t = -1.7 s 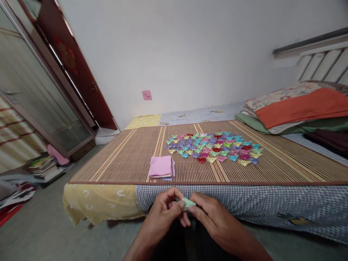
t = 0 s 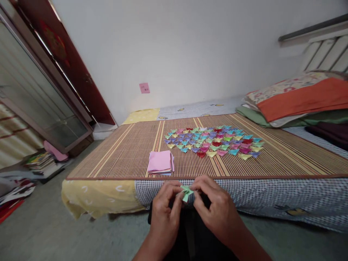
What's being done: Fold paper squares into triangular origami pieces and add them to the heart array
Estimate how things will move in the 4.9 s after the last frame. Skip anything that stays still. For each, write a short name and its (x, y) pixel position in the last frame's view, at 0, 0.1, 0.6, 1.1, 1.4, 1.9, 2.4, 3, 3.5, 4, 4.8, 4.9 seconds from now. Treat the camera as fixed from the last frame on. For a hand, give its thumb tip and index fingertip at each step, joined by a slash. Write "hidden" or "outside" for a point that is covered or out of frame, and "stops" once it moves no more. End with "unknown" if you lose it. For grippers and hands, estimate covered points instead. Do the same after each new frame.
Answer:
light green origami piece: (187, 193) (187, 193) (188, 199) (188, 199) (189, 197) (189, 198) (187, 200) (187, 202) (187, 201) (190, 203) (189, 194) (188, 193)
left hand: (183, 192)/(188, 198) (184, 192)/(188, 198) (186, 194)/(191, 203) (184, 191)/(189, 199) (183, 192)/(186, 200) (187, 198)/(185, 198) (190, 196)/(184, 198) (191, 197)/(184, 197) (189, 193)/(184, 197) (189, 202)/(189, 206) (188, 194)/(190, 199) (188, 193)/(191, 200)
right hand: (198, 191)/(192, 194) (196, 190)/(191, 194) (192, 192)/(193, 201) (193, 194)/(193, 202) (196, 192)/(196, 201) (194, 193)/(195, 203) (192, 195)/(192, 205) (192, 198)/(192, 208) (192, 196)/(193, 207) (194, 196)/(193, 202) (196, 189)/(191, 193) (197, 189)/(192, 192)

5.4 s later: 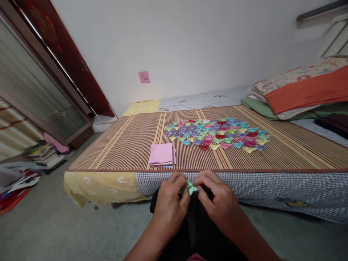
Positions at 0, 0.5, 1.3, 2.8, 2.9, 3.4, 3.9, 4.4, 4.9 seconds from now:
light green origami piece: (191, 188) (187, 191) (188, 192) (195, 184) (207, 175) (235, 148) stops
left hand: (186, 189)/(191, 194) (185, 192)/(185, 194) (187, 192)/(189, 195) (193, 184)/(190, 176) (189, 185)/(186, 181) (182, 185)/(182, 186) (181, 185)/(181, 186) stops
right hand: (202, 186)/(196, 191) (195, 192)/(191, 199) (196, 192)/(195, 201) (202, 179)/(201, 184) (215, 171)/(214, 175) (237, 145)/(239, 142) (238, 143)/(241, 140) (236, 152)/(238, 148) (236, 151)/(238, 147)

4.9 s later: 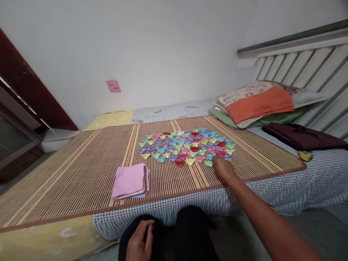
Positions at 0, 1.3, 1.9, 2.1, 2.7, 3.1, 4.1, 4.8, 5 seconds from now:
pink paper square: (129, 180) (132, 180) (145, 198) (139, 219) (155, 232) (160, 236) (158, 222) (152, 232) (152, 232)
left hand: (152, 226)/(155, 224) (135, 234)/(142, 233) (112, 225)/(135, 216) (134, 223)/(141, 215) (137, 236)/(145, 225) (144, 238)/(150, 243) (149, 244)/(147, 237) (151, 237)/(151, 234) (152, 235)/(152, 231)
right hand: (210, 165)/(212, 160) (121, 192)/(121, 185) (145, 223)/(134, 227) (152, 246)/(137, 254) (170, 224)/(176, 227) (178, 229)/(183, 234) (182, 229)/(186, 221) (184, 222)/(180, 208) (186, 239)/(169, 225)

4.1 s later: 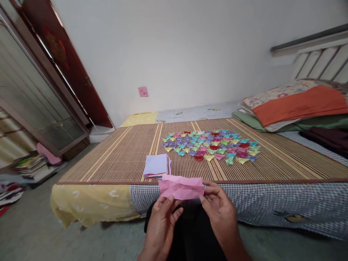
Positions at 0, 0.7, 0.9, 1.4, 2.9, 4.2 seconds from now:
pink paper square: (182, 188) (177, 192) (177, 192) (181, 187) (178, 199) (180, 195)
left hand: (176, 195)/(173, 195) (178, 191)/(177, 193) (178, 190)/(177, 192) (186, 198)/(185, 190) (167, 190)/(168, 189) (183, 201)/(182, 200)
right hand: (200, 194)/(204, 191) (202, 189)/(199, 181) (203, 202)/(191, 188) (193, 196)/(193, 204) (195, 203)/(187, 208) (190, 201)/(191, 210)

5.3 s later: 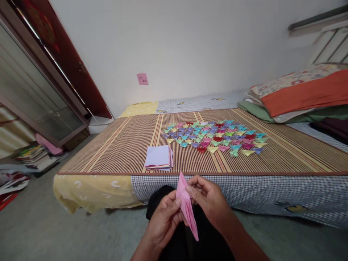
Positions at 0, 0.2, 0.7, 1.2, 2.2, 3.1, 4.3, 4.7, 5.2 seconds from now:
pink paper square: (186, 203) (186, 204) (185, 198) (182, 200) (187, 196) (192, 203) stops
left hand: (183, 198)/(190, 192) (184, 199)/(190, 193) (182, 193)/(186, 194) (188, 197)/(183, 182) (177, 196)/(176, 180) (184, 195)/(191, 208) (183, 198)/(178, 200) stops
right hand: (184, 185)/(185, 190) (185, 187)/(187, 192) (185, 197)/(187, 204) (190, 192)/(188, 200) (192, 188)/(194, 195) (190, 185)/(189, 194) (192, 185)/(191, 195) stops

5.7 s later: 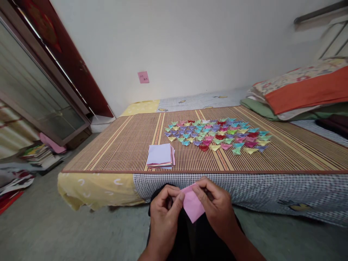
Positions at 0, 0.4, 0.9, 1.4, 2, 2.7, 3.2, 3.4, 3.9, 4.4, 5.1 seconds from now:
pink paper square: (193, 202) (194, 203) (197, 204) (187, 194) (184, 196) (184, 197) (182, 198) (182, 197) (181, 201) (179, 201) (182, 203)
left hand: (184, 193)/(183, 201) (183, 193)/(180, 198) (188, 196)/(185, 209) (175, 188)/(176, 182) (174, 190)/(180, 189) (177, 200)/(180, 190) (181, 203)/(179, 193) (185, 206)/(182, 193) (182, 197)/(183, 198) (180, 194)/(180, 202) (188, 199)/(183, 207)
right hand: (194, 185)/(193, 193) (195, 185)/(194, 193) (192, 184)/(194, 194) (195, 185)/(200, 194) (193, 200)/(189, 190) (189, 201)/(187, 193) (189, 204)/(184, 193) (189, 200)/(185, 194) (187, 199)/(184, 198) (187, 196)/(191, 203) (188, 194)/(186, 198)

